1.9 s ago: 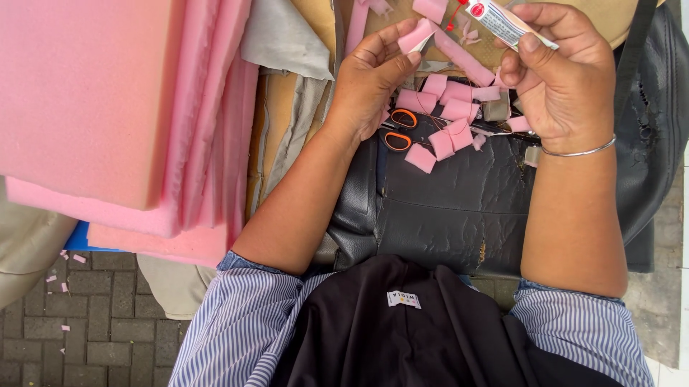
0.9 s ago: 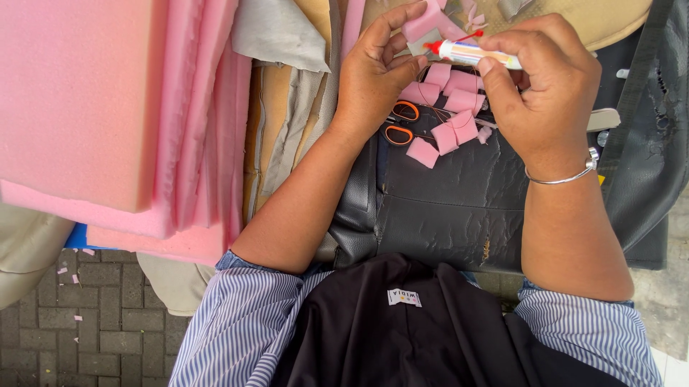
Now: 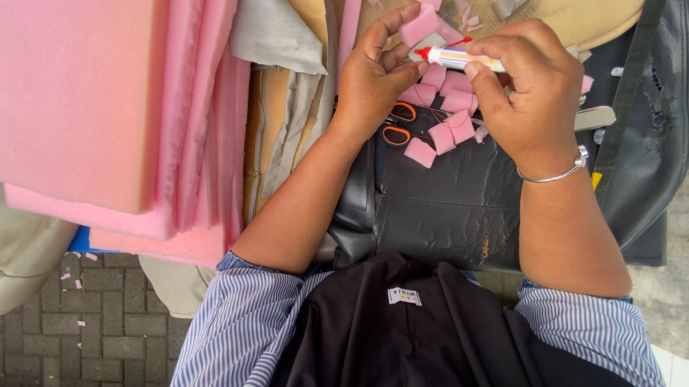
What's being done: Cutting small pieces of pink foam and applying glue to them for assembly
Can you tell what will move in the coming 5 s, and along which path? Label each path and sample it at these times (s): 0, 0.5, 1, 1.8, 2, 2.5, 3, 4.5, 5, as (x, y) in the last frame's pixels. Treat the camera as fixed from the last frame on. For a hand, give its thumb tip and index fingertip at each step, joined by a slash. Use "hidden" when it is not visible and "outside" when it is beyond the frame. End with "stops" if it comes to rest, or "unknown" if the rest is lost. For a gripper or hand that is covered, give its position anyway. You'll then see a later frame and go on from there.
white glue tube with red nozzle: (459, 59) (464, 57) (456, 64) (448, 61) (446, 62) (444, 64) (446, 67) (454, 71) (448, 72)
small pink foam block: (419, 26) (418, 24) (409, 22) (395, 15) (395, 15) (395, 21) (397, 24) stops
small grey vinyl patch: (425, 48) (423, 48) hidden hidden hidden (409, 48) (412, 53) stops
left hand: (424, 66)/(414, 12) (426, 68)/(412, 8) (413, 56)/(402, 10) (400, 40)/(388, 5) (398, 41)/(388, 5) (395, 43)/(385, 9) (395, 47)/(383, 12) (396, 48)/(384, 13) (400, 50)/(388, 14)
right hand: (475, 53)/(472, 45) (477, 56)/(471, 45) (461, 71)/(459, 48) (445, 65)/(447, 46) (445, 66)/(448, 47) (446, 63)/(450, 47) (445, 65)/(450, 50) (457, 63)/(464, 52) (449, 66)/(457, 54)

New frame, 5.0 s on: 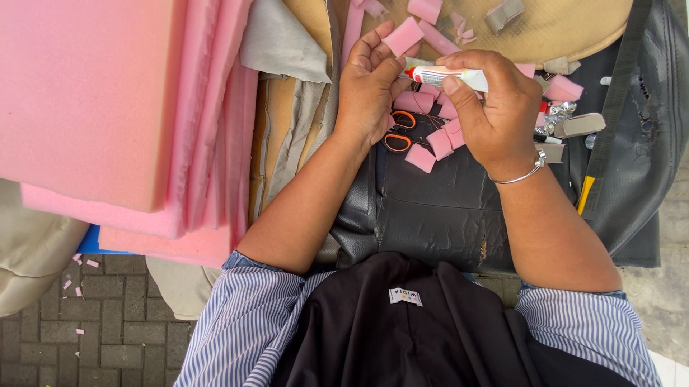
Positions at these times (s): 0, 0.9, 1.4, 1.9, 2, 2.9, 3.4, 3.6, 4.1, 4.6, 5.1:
white glue tube with red nozzle: (448, 77) (478, 66) (510, 35) (524, 11) (522, 14) (469, 45) (477, 43) (479, 44) (478, 47) (475, 45) hidden
small pink foam block: (403, 37) (397, 33) (401, 34) (403, 35) (403, 35) (418, 38) (432, 43) (435, 42) (443, 47) (442, 51) (444, 54)
small grey vinyl patch: (416, 66) (411, 66) (415, 67) (418, 68) (418, 69) (440, 69) (475, 53) (467, 57) (456, 60) (446, 63) (447, 64)
left hand: (402, 58)/(391, 25) (398, 56)/(386, 20) (401, 58)/(390, 23) (403, 58)/(393, 23) (403, 59)/(394, 24) (409, 58)/(409, 27) (427, 62)/(421, 24) (426, 61)/(428, 29) (427, 64)/(439, 38) (437, 71)/(441, 47) (438, 72)/(436, 38)
right hand: (449, 72)/(456, 61) (478, 57)/(485, 50) (530, 48)/(528, 29) (527, 24)/(542, 6) (524, 23)/(537, 10) (458, 59)/(463, 58) (487, 61)/(499, 53) (479, 63)/(488, 56) (466, 67)/(472, 64) (461, 66)/(467, 64) (445, 65)/(459, 38)

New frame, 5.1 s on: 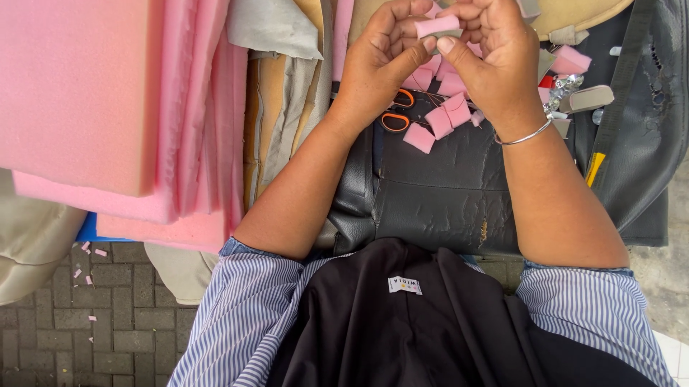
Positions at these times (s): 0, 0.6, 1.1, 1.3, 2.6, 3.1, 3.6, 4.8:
small pink foam block: (437, 25) hidden hidden hidden (419, 36) (387, 13) (408, 23) (382, 5)
small grey vinyl patch: (441, 37) hidden hidden hidden (420, 47) (389, 25) (410, 37) (385, 16)
long pink foam strip: hidden (466, 50) (445, 61) stops
grey vinyl scrap: hidden hidden (535, 72) (535, 72) (535, 72) (536, 66) (468, 82) hidden
left hand: (432, 45)/(429, 8) (377, 4)/(368, 3) outside/(330, 2) (367, 2)/outside (417, 44)/(432, 31) (390, 27)/(394, 9) (406, 37)/(411, 17) (384, 20)/(388, 2)
right hand: (439, 37)/(453, 7) (448, 41)/(448, 26) (411, 85)/(396, 71) (426, 85)/(403, 62) (549, 53)/(555, 41) (533, 57)/(550, 42) (472, 87)/(478, 60) (500, 36)/(495, 33)

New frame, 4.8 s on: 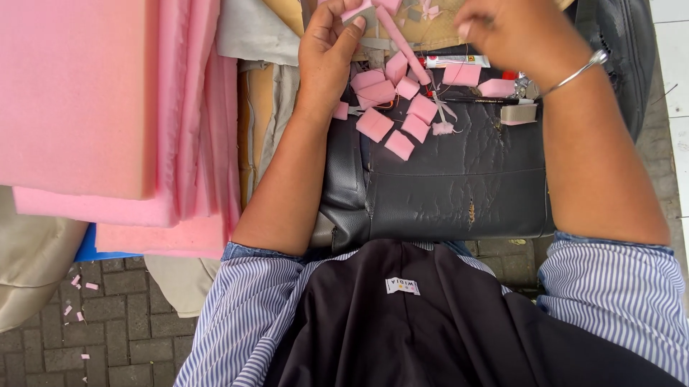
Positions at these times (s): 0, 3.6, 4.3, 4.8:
brown thread with needle: hidden (445, 99) (464, 111) (558, 52)
left hand: (359, 21)/(360, 5) (401, 55)/(403, 59) (435, 43)/(442, 23) (409, 36)/(407, 8)

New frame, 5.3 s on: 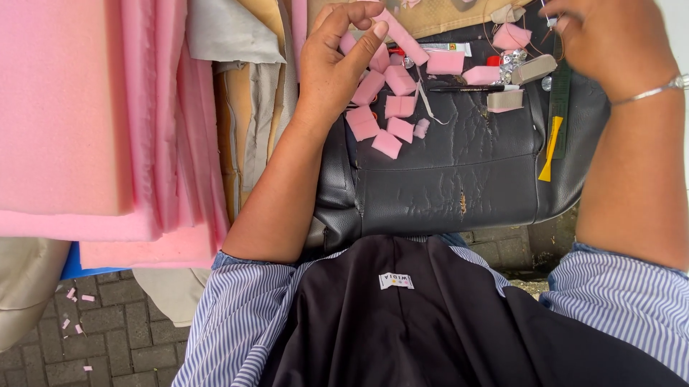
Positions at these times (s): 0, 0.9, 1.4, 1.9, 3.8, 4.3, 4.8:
long pink foam strip: (398, 34) (398, 34) (398, 34) (379, 21) (380, 48) stops
long grey-covered foam block: (534, 69) (519, 78) hidden hidden hidden hidden hidden
short grey-covered foam block: (505, 100) (518, 89) hidden hidden hidden hidden hidden
brown thread with needle: (534, 39) (518, 41) stops
small pink foam piece: hidden hidden (331, 38) (305, 35) hidden hidden hidden
left hand: (380, 27)/(380, 14) (359, 12)/(362, 1) outside/(343, 7) (304, 10)/(299, 6) (245, 48)/(237, 55) unknown

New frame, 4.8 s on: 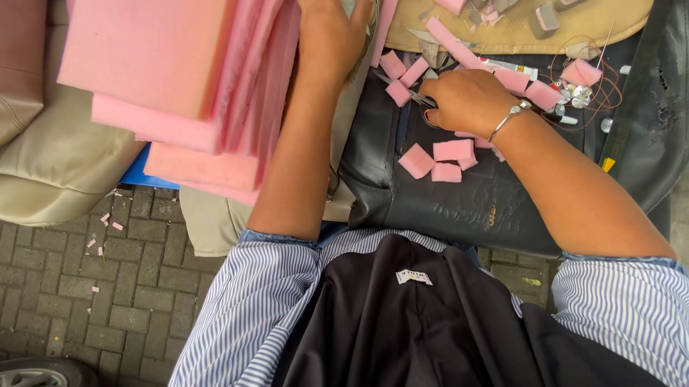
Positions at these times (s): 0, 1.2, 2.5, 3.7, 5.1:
orange-handled scissors: (418, 97) (351, 53) (341, 50) (352, 26) (351, 22)
light grey vinyl sheet: hidden outside outside (301, 2) (307, 18)
left hand: outside outside/(327, 15) (326, 9)/(320, 29) (312, 9)/(312, 18) (319, 21)/(318, 14)
right hand: (431, 116)/(430, 98) (361, 32)/(334, 65) (341, 26)/(345, 53) (346, 17)/(343, 40) (342, 21)/(345, 37)

